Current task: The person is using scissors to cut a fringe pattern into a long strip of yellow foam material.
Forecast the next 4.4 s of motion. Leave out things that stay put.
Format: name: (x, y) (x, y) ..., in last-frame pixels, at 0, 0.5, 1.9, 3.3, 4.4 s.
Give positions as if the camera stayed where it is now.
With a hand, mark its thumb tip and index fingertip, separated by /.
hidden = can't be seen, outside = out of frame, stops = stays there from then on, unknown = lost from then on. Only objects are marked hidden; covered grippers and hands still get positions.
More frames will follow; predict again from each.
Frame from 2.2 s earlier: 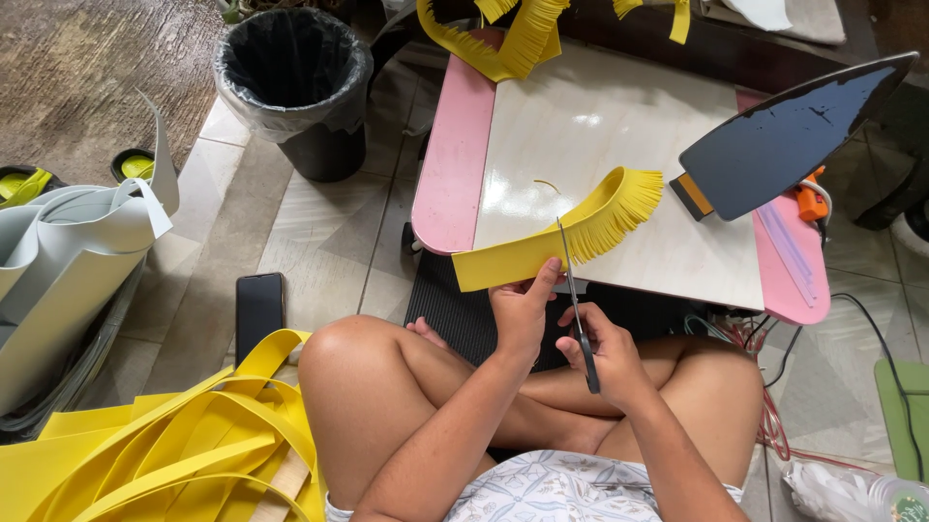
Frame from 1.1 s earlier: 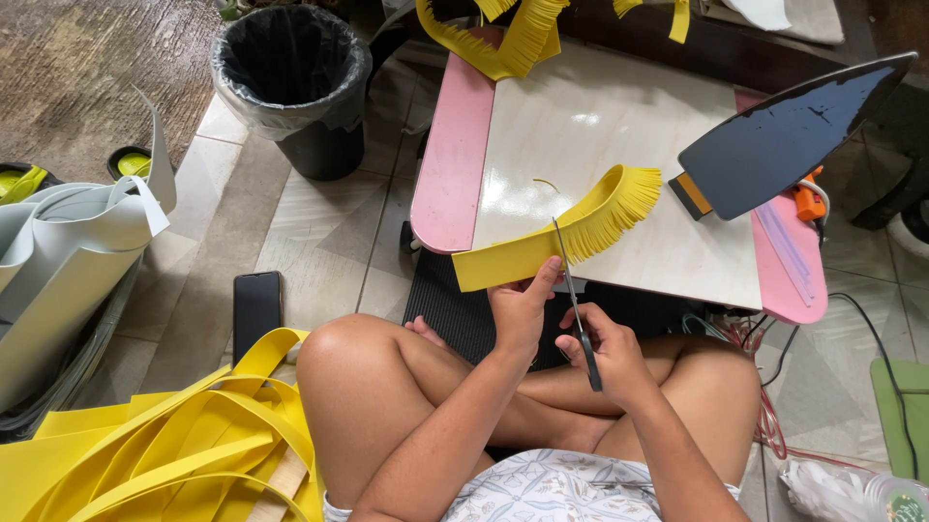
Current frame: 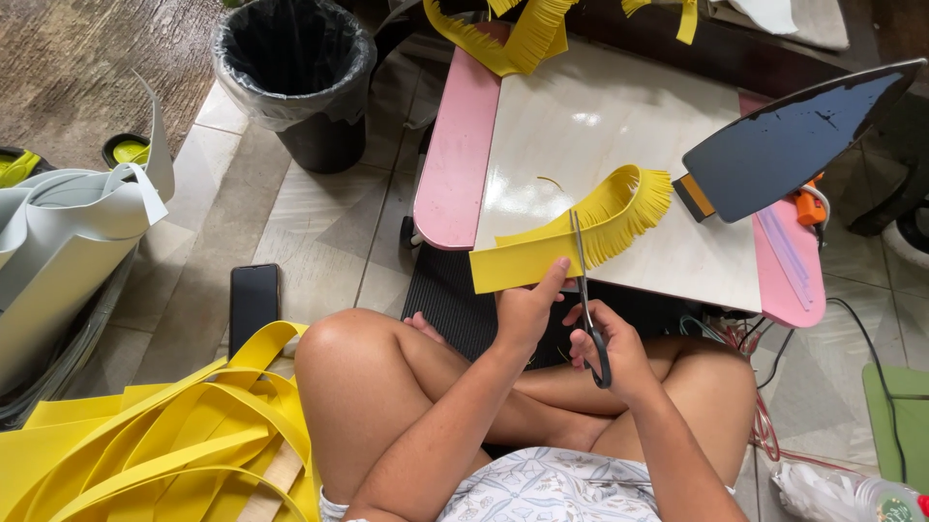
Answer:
yellow foam strip, partly fringed: (610, 232) (623, 250) (608, 228) stops
left hand: (564, 261)/(556, 257) (579, 277)/(575, 280) (561, 260)/(552, 254) (562, 259)/(552, 254) (569, 264)/(556, 261)

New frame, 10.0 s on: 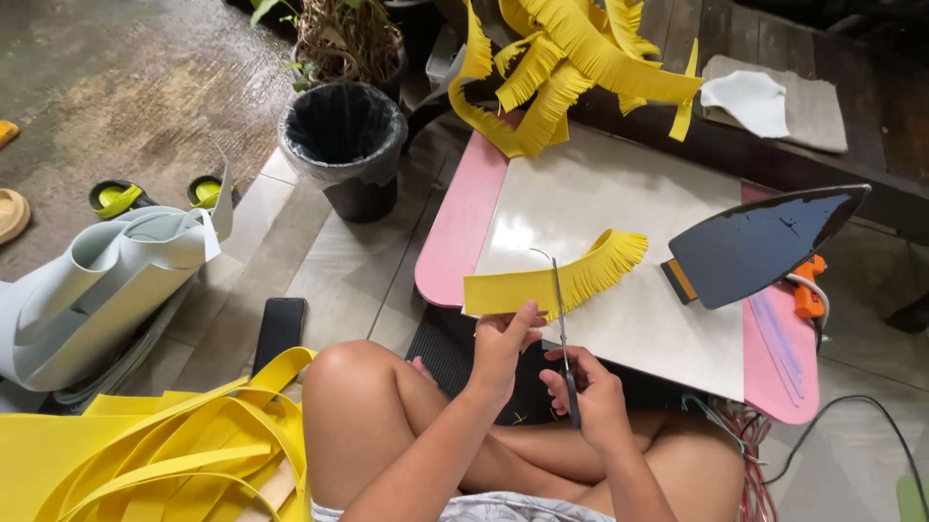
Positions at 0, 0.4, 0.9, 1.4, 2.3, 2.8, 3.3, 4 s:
yellow foam strip, partly fringed: (589, 273) (586, 280) (588, 287) (587, 291) (587, 297) stops
black-handled scissors: (565, 349) (562, 365) (563, 361) (562, 364) stops
left hand: (533, 310)/(537, 305) (534, 308)/(533, 301) (540, 316)/(537, 307) (540, 317)/(537, 309) (539, 323)/(537, 314) stops
right hand: (544, 376)/(550, 359) (550, 390)/(541, 369) (540, 387)/(544, 374) (539, 391)/(545, 374) (540, 397)/(546, 379) stops

